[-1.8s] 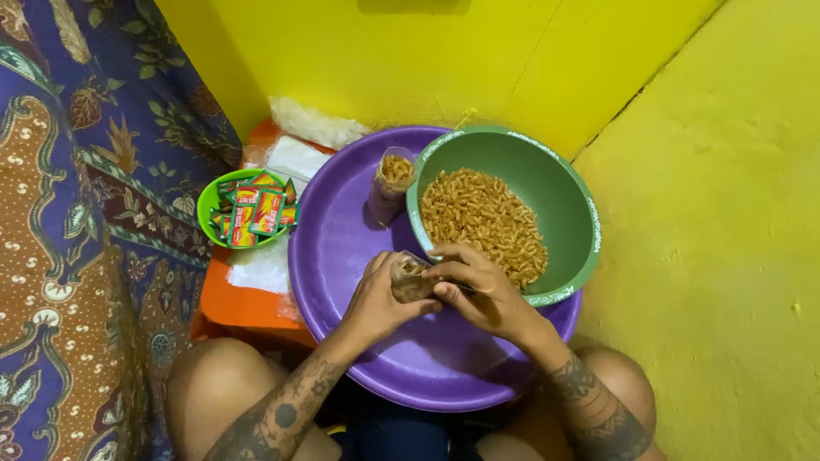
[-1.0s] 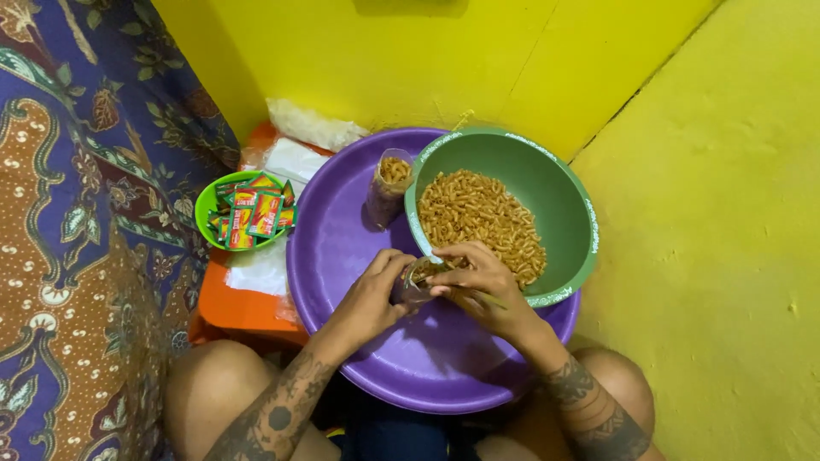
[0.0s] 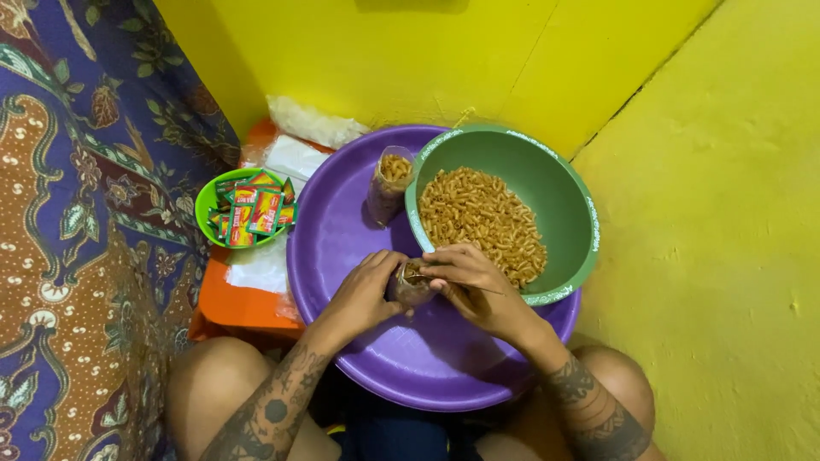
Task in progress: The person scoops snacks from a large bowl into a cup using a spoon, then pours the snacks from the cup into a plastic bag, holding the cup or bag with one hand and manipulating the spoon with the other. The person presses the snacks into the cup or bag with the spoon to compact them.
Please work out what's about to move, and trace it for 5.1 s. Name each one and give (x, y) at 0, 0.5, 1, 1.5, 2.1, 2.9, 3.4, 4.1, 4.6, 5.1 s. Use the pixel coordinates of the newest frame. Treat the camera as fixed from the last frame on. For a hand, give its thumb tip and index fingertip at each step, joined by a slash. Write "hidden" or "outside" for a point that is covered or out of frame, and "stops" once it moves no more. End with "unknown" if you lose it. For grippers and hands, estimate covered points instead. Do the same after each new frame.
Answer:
clear plastic bag of snacks: (411, 284) (409, 286) (411, 284) (408, 288) (407, 286) (372, 255) (372, 258) (401, 274) (418, 287) (413, 291)
metal spoon: (451, 283) (454, 287) (452, 284) (456, 293) (471, 298) (554, 234) (543, 216) (539, 217) (488, 258) (459, 306)
left hand: (398, 313)/(408, 264) (405, 317)/(407, 255) (411, 308)/(413, 270) (413, 327)/(412, 254) (420, 314)/(423, 271) (410, 276)/(383, 237) (418, 277)/(385, 241) (430, 292)/(406, 257) (438, 316)/(422, 287) (434, 315)/(430, 279)
right hand: (432, 282)/(420, 271) (433, 284)/(422, 276) (437, 278)/(427, 272) (435, 284)/(425, 277) (445, 290)/(432, 281) (557, 226)/(561, 235) (532, 221)/(533, 233) (525, 216)/(518, 228) (465, 253)/(456, 251) (444, 294)/(429, 286)

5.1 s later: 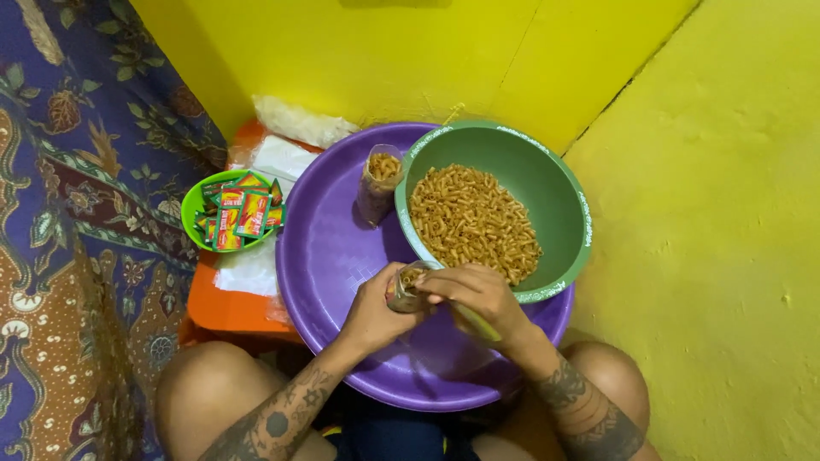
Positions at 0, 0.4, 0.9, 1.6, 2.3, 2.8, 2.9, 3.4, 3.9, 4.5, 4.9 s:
clear plastic bag of snacks: (407, 291) (407, 291) (409, 294) (418, 293) (399, 277) (368, 264) (372, 266) (370, 267) (366, 264) (396, 278) (415, 290)
metal spoon: (454, 306) (452, 308) (455, 303) (494, 291) (543, 229) (523, 230) (517, 232) (524, 219) (533, 215) (527, 219) (501, 248)
left hand: (429, 314)/(425, 278) (432, 315)/(424, 277) (432, 320)/(424, 281) (434, 317)/(427, 279) (430, 307)/(412, 265) (413, 288)/(387, 250) (419, 292)/(392, 252) (415, 290)/(388, 254) (414, 286)/(386, 259) (428, 308)/(409, 270) (436, 319)/(421, 287)
right hand: (438, 293)/(423, 285) (431, 296)/(420, 289) (435, 291)/(417, 288) (456, 274)/(441, 277) (531, 224)/(510, 221) (506, 235)/(512, 251) (499, 236)/(506, 247) (511, 222)/(516, 232) (514, 220)/(512, 226) (514, 220)/(507, 211) (478, 247)/(471, 242)

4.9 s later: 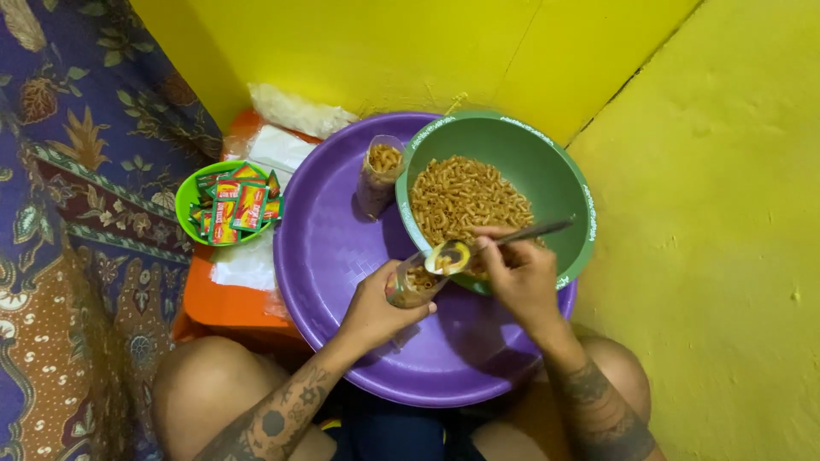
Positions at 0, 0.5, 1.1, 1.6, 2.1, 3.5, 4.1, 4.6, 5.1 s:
metal spoon: (500, 241) (461, 272) (456, 274) (461, 281) (470, 290) (459, 287) (457, 288) stops
left hand: (434, 312)/(419, 280) (430, 311)/(419, 276) (432, 315)/(416, 269) (412, 325)/(408, 260) (400, 313)/(404, 271) (408, 287)/(417, 271) (409, 288)/(413, 275) (410, 285)/(415, 272) (409, 335)/(402, 244)
right hand: (476, 240)/(469, 235) (440, 268)/(430, 263) (440, 265)/(425, 267) (443, 268)/(427, 273) (445, 271)/(428, 273) (433, 279)/(421, 276) (429, 281)/(416, 281) stops

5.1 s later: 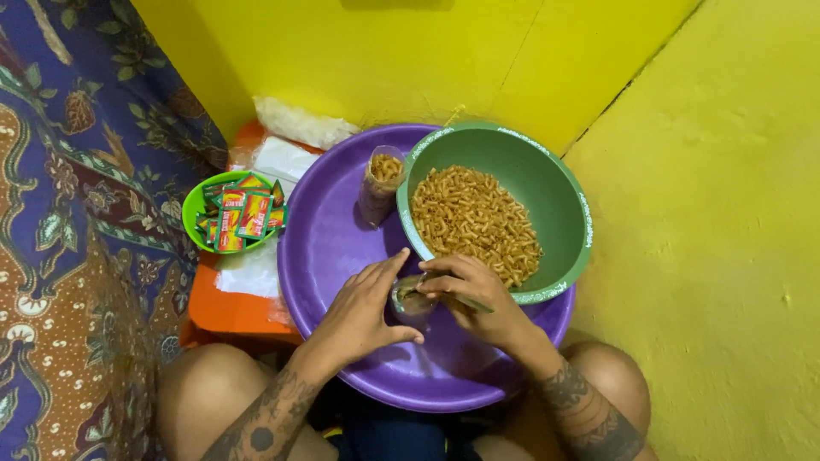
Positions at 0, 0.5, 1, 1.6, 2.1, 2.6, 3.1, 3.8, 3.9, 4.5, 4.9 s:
metal spoon: (455, 296) (453, 296) (463, 299) (465, 303) (472, 304) (473, 300) (469, 305) (510, 246) (537, 227) (525, 226) (531, 222)
left hand: (412, 340)/(405, 250) (419, 329)/(417, 273) (413, 322)/(417, 273) (413, 313)/(409, 268) (414, 310)/(410, 268) (414, 316)/(411, 267) (412, 312)/(407, 263) (419, 318)/(411, 273) (416, 316)/(408, 272) (415, 316)/(406, 269) (421, 322)/(407, 277)
right hand: (432, 287)/(420, 289) (433, 285)/(422, 286) (438, 283)/(424, 283) (446, 283)/(427, 286) (447, 285)/(426, 286) (454, 280)/(432, 282) (456, 286)/(429, 288) (491, 242)/(483, 238) (524, 221)/(516, 222) (503, 235)/(499, 239) (520, 224)/(511, 225)

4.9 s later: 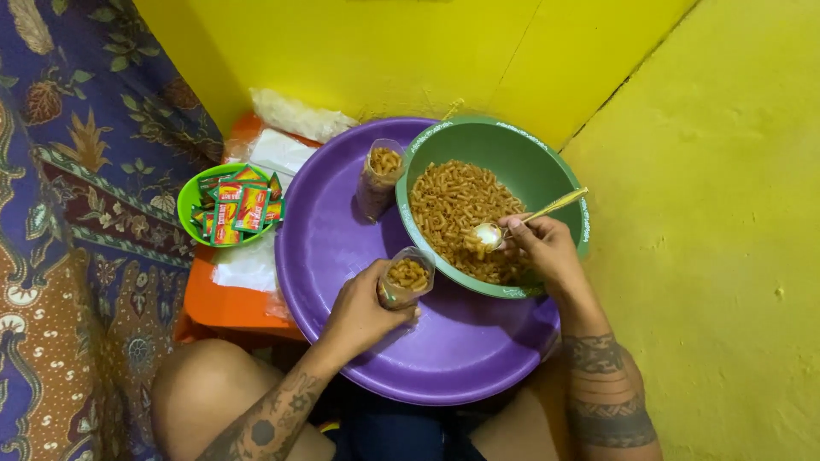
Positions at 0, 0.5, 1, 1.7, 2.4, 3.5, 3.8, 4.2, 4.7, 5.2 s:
clear plastic bag of snacks: (405, 280) (411, 280) (421, 287) (409, 283) (408, 284) (413, 285) stops
metal spoon: (527, 218) (524, 218) (485, 253) (473, 302) (457, 283) (462, 290) (455, 296) (462, 291) stops
left hand: (417, 317)/(403, 272) (431, 318)/(409, 282) (433, 331)/(413, 295) (418, 306)/(410, 266) (420, 308)/(410, 263) (417, 320)/(408, 260) (411, 319)/(406, 264) (407, 320)/(407, 266) (416, 320)/(407, 264) (415, 316)/(411, 267)
right hand: (516, 219)/(507, 221) (512, 218)/(501, 217) (457, 255)/(449, 246) (453, 281)/(432, 284) (432, 276)/(419, 268) (436, 285)/(423, 275) (432, 289)/(414, 280) (438, 285)/(424, 274) stops

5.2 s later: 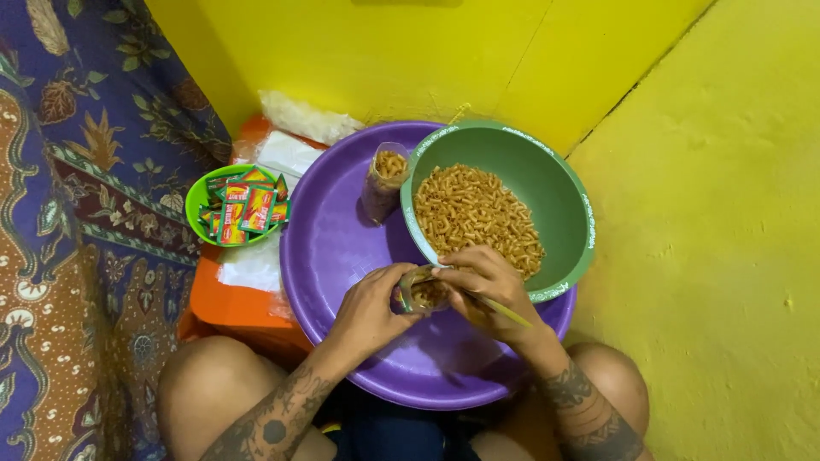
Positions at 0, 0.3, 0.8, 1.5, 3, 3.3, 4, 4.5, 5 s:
clear plastic bag of snacks: (418, 292) (415, 292) (417, 293) (407, 277) (420, 290) (420, 292) (429, 290) (420, 294) (420, 296)
metal spoon: (473, 295) (465, 299) (469, 294) (519, 243) (510, 236) (515, 234) (482, 272) (482, 304) (476, 318)
left hand: (419, 319)/(416, 270) (417, 325)/(411, 264) (413, 321)/(408, 277) (425, 308)/(408, 260) (424, 323)/(416, 274) (432, 322)/(420, 276) stops
right hand: (447, 286)/(435, 275) (436, 289)/(422, 280) (442, 283)/(429, 277) (494, 237)/(488, 230) (491, 239)/(499, 254) (494, 249)/(496, 268) (455, 269)/(446, 258) (455, 296)/(438, 291) (442, 306)/(433, 294)

